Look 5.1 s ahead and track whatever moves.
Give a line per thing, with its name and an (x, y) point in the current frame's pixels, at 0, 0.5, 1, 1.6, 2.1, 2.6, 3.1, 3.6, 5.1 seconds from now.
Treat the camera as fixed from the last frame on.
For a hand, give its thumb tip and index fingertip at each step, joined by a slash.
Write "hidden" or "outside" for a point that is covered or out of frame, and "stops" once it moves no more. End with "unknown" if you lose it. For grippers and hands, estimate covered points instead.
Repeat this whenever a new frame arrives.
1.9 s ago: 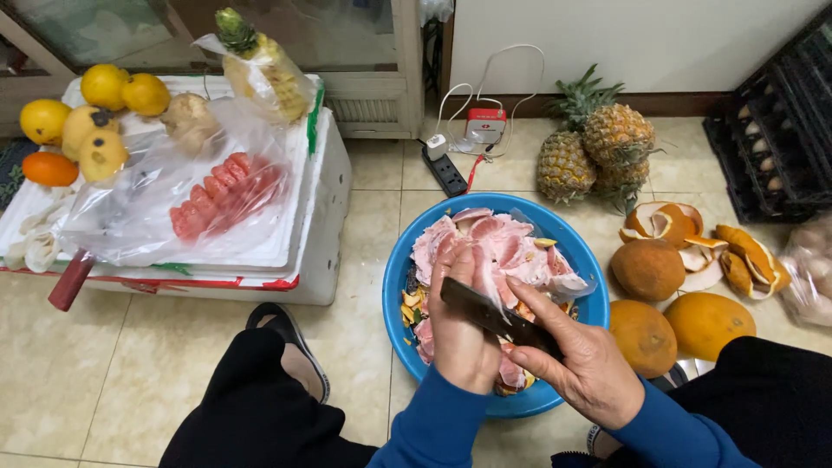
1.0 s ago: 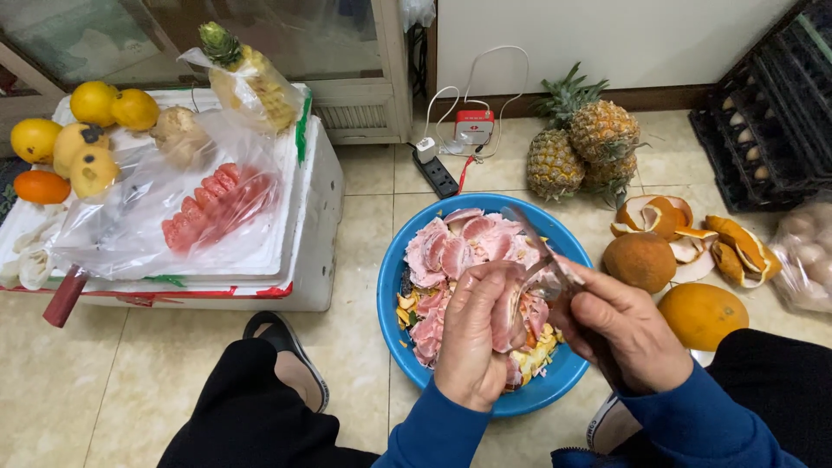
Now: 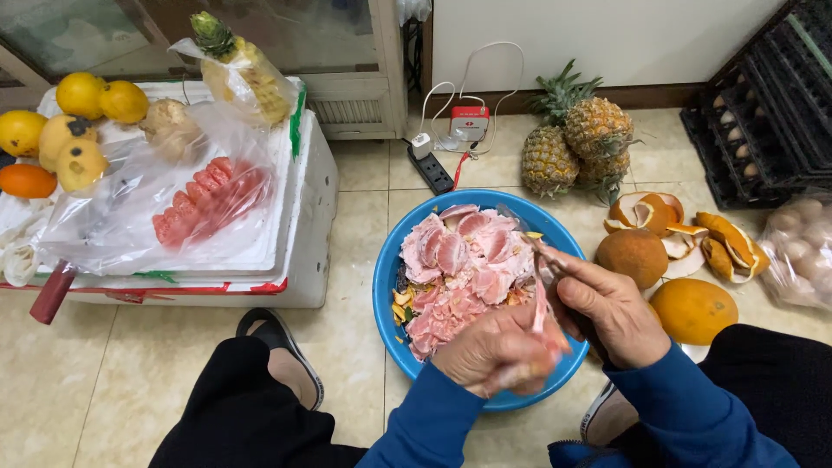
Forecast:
knife with wooden handle: (567, 302) (540, 331) (516, 356) stops
pink pomelo segment: (541, 348) (491, 300) (474, 293) (487, 299) (500, 285) (506, 290) (519, 295) (514, 295) (462, 293)
left hand: (545, 359)/(556, 345) (481, 254)/(494, 258) (452, 262)/(460, 255) (468, 268)/(478, 261) (522, 301)/(498, 245) (524, 308)/(510, 258) (520, 318)/(528, 272) (526, 298)/(523, 262) (441, 275)/(459, 257)
right hand: (564, 286)/(541, 255) (510, 336)/(518, 330) (512, 299)/(509, 291) (502, 311)/(498, 305) (522, 306)/(522, 297) (525, 289)/(523, 273) (543, 284)/(537, 275) (534, 296)/(530, 286) (506, 315)/(505, 312)

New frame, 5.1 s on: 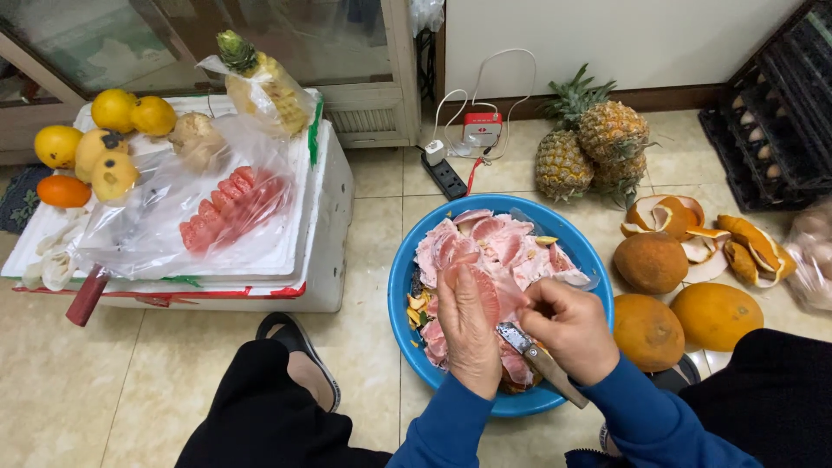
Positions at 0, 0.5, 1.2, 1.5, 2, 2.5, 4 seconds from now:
pink pomelo segment: (482, 294) (518, 304) (519, 313) (489, 300) (500, 285) (517, 296) (519, 298)
left hand: (462, 276)/(479, 259) (505, 277)/(522, 266) (511, 281)/(526, 278) (468, 265)/(495, 263) (486, 262)/(489, 243) (497, 275)/(495, 254) (500, 283)/(509, 270)
right hand: (526, 317)/(525, 313) (565, 283)/(568, 283) (606, 254)/(609, 253) (590, 260)/(602, 271) (514, 308)/(516, 263) (535, 300)/(542, 269) (551, 294)/(545, 282)

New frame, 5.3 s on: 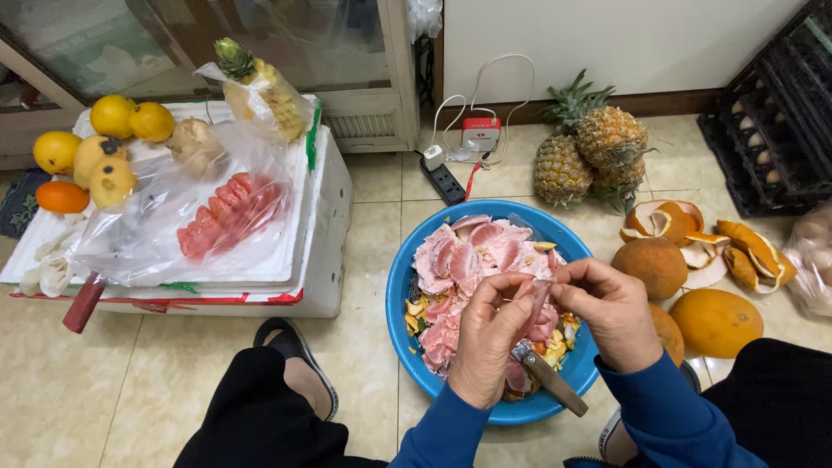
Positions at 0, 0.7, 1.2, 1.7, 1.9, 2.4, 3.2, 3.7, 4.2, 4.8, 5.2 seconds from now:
knife with wooden handle: (536, 365) (536, 365) (536, 365) (536, 365) (536, 365) (536, 365) (536, 365) (536, 365) (536, 365) (527, 358) (533, 334)
pink pomelo segment: (530, 306) (528, 312) (488, 305) (481, 300) (484, 302) (484, 302) (486, 293) (482, 302) (475, 300) (450, 293) (438, 286)
left hand: (526, 301)/(527, 281) (525, 298)/(534, 291) (467, 278)/(490, 269) (457, 270)/(468, 259) (459, 276)/(478, 263) (457, 277)/(482, 261) (498, 280)/(494, 260) (458, 267)/(489, 256) (449, 272)/(480, 267) (422, 260)/(440, 245) (408, 258)/(424, 239)
right hand: (563, 294)/(558, 283) (551, 304)/(549, 303) (545, 297)/(544, 296) (525, 311)/(529, 299) (509, 320)/(511, 317) (505, 325)/(509, 329) (526, 317)/(531, 322) (556, 285)/(572, 300) (512, 330)/(516, 327) (516, 358)/(519, 310) (524, 348)/(520, 303)

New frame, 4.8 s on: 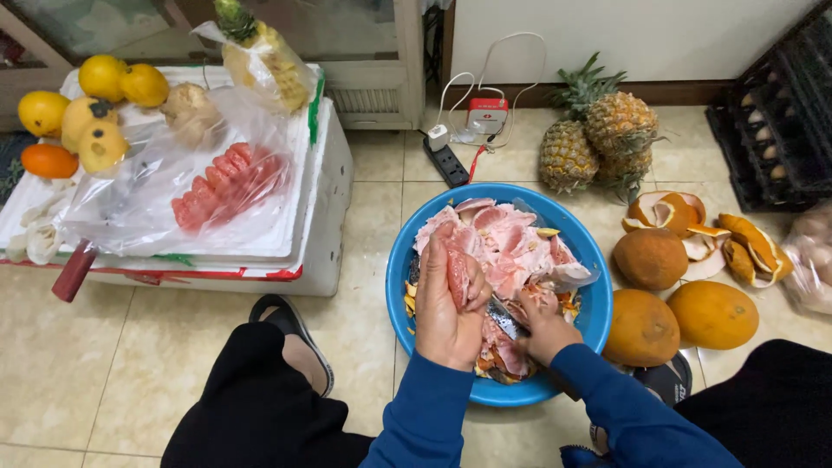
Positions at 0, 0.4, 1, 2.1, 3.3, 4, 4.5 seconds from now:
knife with wooden handle: (526, 344) (534, 321) (518, 321) (510, 329) (524, 336) (515, 324) (530, 306)
pink pomelo segment: (459, 277) (447, 269) (439, 265) (451, 268) (479, 281) (486, 279) (504, 307)
left hand: (431, 242)/(450, 227) (417, 239)/(433, 221) (408, 241)/(442, 272) (418, 249)/(455, 276) (453, 254)/(460, 247) (458, 257)/(469, 244) (488, 261)/(500, 251)
right hand: (516, 344)/(520, 297) (524, 334)/(522, 289) (528, 351)/(521, 289) (516, 365)/(512, 304) (537, 374)/(519, 301) (526, 362)/(517, 296) (546, 348)/(531, 295)

